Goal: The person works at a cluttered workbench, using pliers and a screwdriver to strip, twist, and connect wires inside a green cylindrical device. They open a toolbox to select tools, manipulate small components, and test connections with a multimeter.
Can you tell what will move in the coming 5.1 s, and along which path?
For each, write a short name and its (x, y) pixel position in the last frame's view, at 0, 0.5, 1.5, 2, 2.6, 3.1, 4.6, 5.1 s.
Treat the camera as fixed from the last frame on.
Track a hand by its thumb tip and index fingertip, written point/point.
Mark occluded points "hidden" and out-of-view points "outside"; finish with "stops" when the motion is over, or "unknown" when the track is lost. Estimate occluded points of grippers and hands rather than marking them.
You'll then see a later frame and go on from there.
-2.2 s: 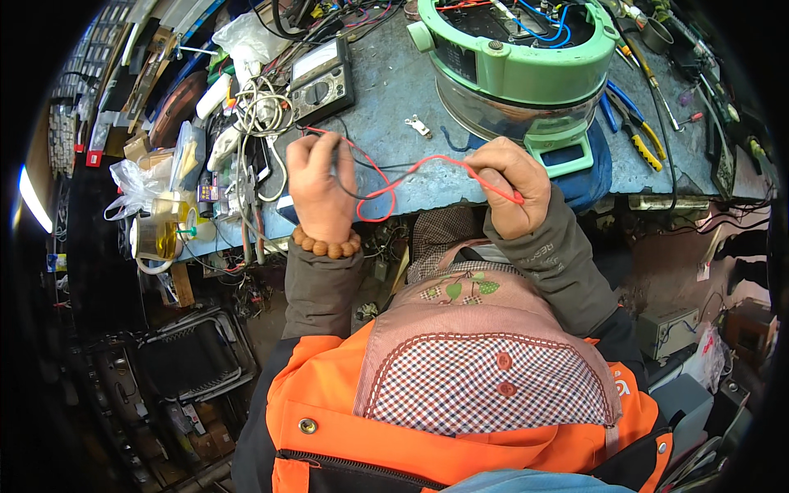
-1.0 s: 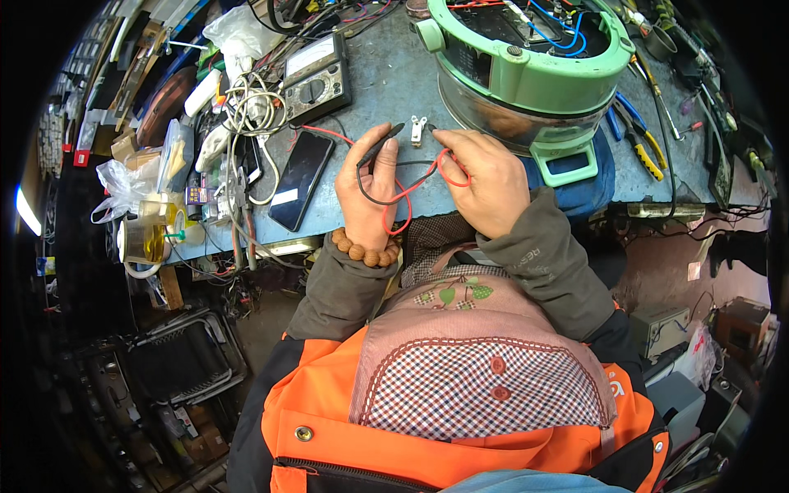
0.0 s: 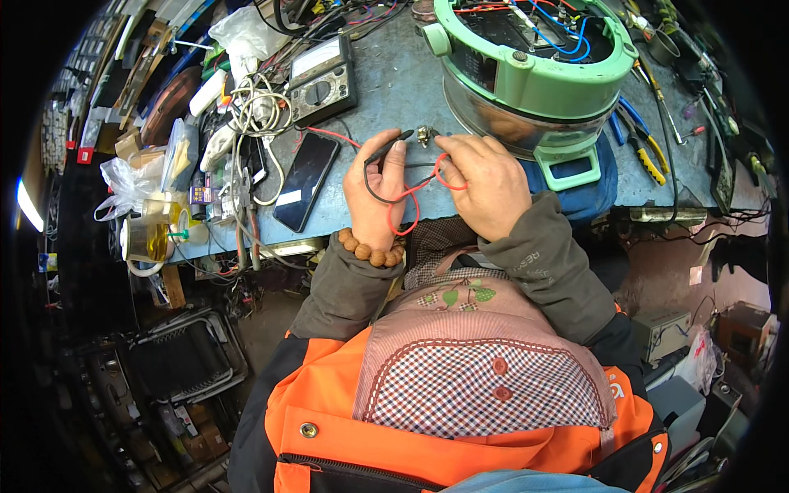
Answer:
red multimeter probe with lead: (446, 154) (447, 154) (449, 158) (419, 218) (272, 105) (340, 109) (316, 89) hidden
black multimeter probe with lead: (390, 145) (391, 147) (390, 147) (387, 183) (284, 83) hidden hidden hidden
small metal thermostat switch: (424, 136) (424, 136) (425, 140) (418, 134) (420, 138) (435, 111) stops
left hand: (401, 146)/(399, 134) (400, 148)/(401, 136) (396, 146)/(397, 136) (410, 174)/(396, 142) (270, 74)/(272, 58) (393, 144)/(376, 122) (538, 261)/(544, 260) (542, 233)/(549, 246)
right hand: (449, 165)/(442, 140) (448, 166)/(444, 141) (455, 168)/(446, 149) (433, 188)/(423, 165) (416, 176)/(412, 172) (428, 192)/(418, 182) (568, 384)/(571, 379) (494, 459)/(512, 459)

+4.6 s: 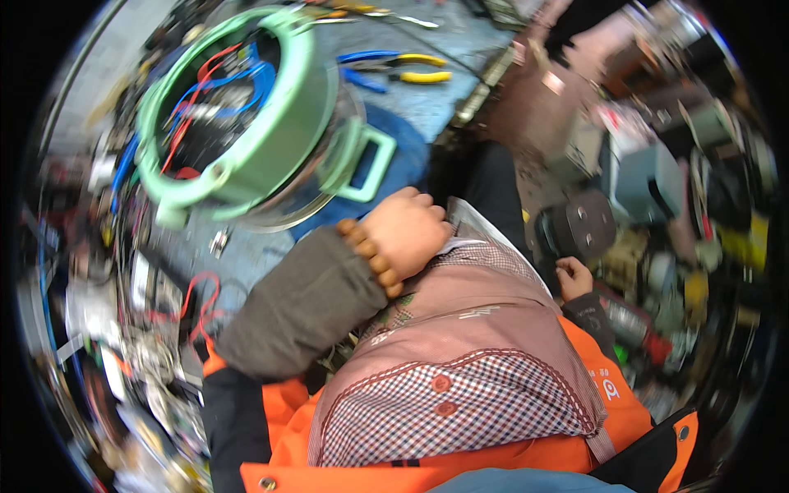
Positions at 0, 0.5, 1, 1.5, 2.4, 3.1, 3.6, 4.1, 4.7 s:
left hand: (423, 243)/(427, 236) (401, 225)/(417, 226) (379, 210)/(390, 211) (379, 220)/(407, 200) (305, 287)/(310, 276) (329, 289)/(327, 281) (339, 270)/(339, 259) (327, 299)/(327, 290) (334, 310)/(338, 295)
right hand: (554, 267)/(552, 262) (567, 376)/(578, 361) (579, 434)/(587, 435) (568, 450)/(578, 442) (562, 450)/(567, 449) (579, 405)/(583, 406) (578, 379)/(581, 377) (478, 288)/(473, 270) (691, 165)/(691, 165)

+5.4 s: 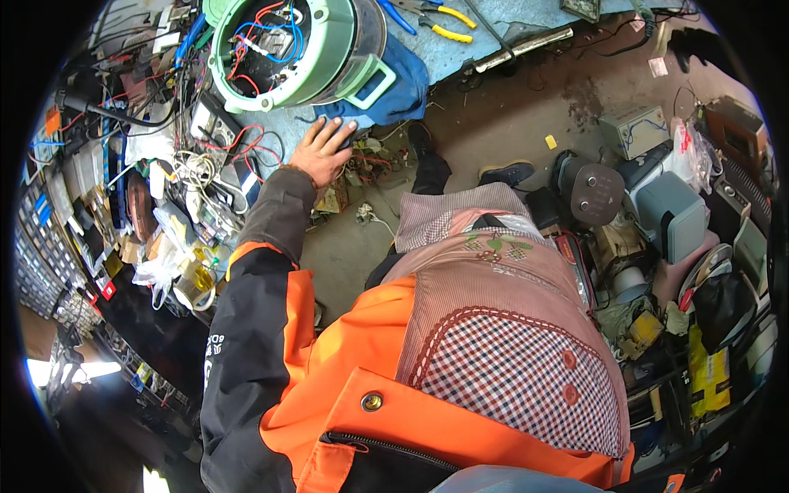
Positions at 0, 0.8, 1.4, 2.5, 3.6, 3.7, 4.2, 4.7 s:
left hand: (339, 161)/(348, 150) (352, 161)/(359, 149) (368, 164)/(373, 153) (352, 163)/(361, 148) (368, 155)/(369, 146) (370, 158)/(374, 145) (228, 220)/(228, 209) (229, 260)/(235, 255)
right hand: (665, 257)/(670, 258) (443, 20)/outside (454, 34)/outside (435, 31)/(448, 6) (444, 35)/(449, 7) (457, 35)/(461, 9) (485, 11)/outside (356, 123)/(348, 113)

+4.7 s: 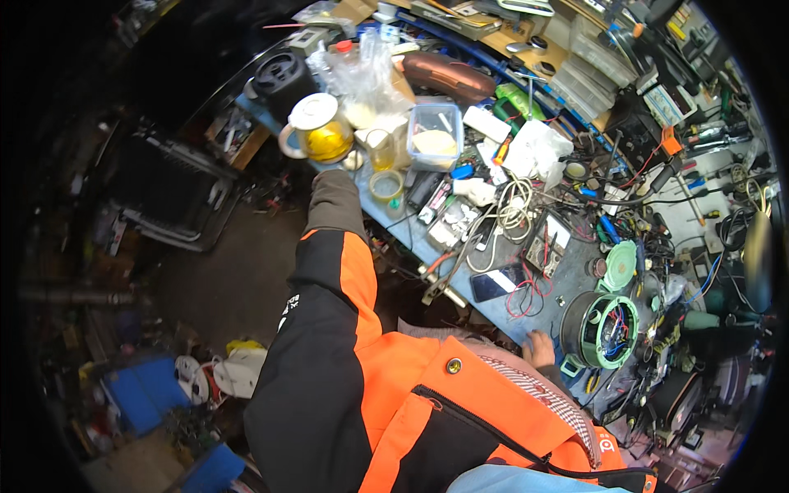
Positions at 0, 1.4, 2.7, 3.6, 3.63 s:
left hand: (323, 180)/(325, 187) (313, 208)/(307, 212) (315, 216)/(308, 219) (327, 222)/(316, 224) (327, 223)/(316, 224)
right hand: (525, 346)/(530, 338) (547, 331)/(550, 338) (556, 337)/(554, 342) (468, 55)/(468, 52) (465, 48)/(466, 47)

